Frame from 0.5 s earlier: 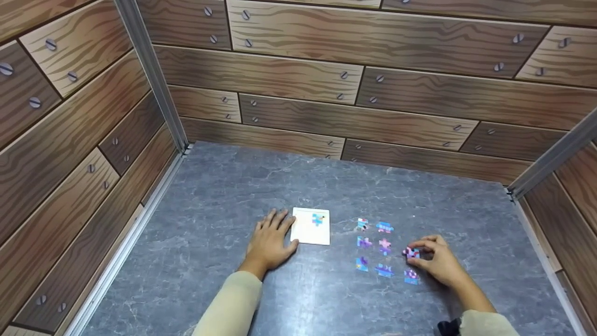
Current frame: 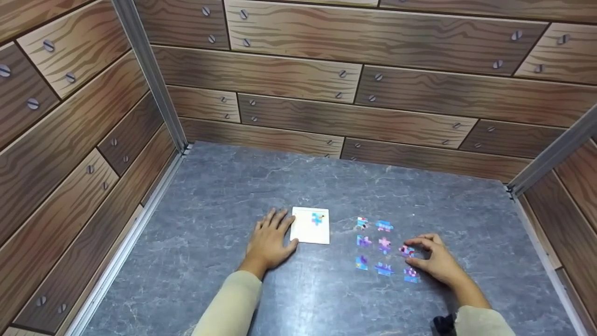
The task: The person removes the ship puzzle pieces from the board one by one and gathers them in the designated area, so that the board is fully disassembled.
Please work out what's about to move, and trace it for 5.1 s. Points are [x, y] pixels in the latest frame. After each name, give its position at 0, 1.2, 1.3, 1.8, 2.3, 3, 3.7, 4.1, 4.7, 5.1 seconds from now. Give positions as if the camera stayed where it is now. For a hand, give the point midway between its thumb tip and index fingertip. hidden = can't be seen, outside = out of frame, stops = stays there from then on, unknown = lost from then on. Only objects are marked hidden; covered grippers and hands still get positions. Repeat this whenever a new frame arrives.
light blue corner puzzle piece: [317, 218] [317, 218] [317, 218] [317, 218] [318, 218] [316, 221] [317, 223] [318, 222] [337, 223] [364, 226]
right hand: [410, 253] [407, 231] [398, 226] [339, 222] [327, 223] [326, 224] [327, 225] [329, 225] [346, 226] [374, 229]

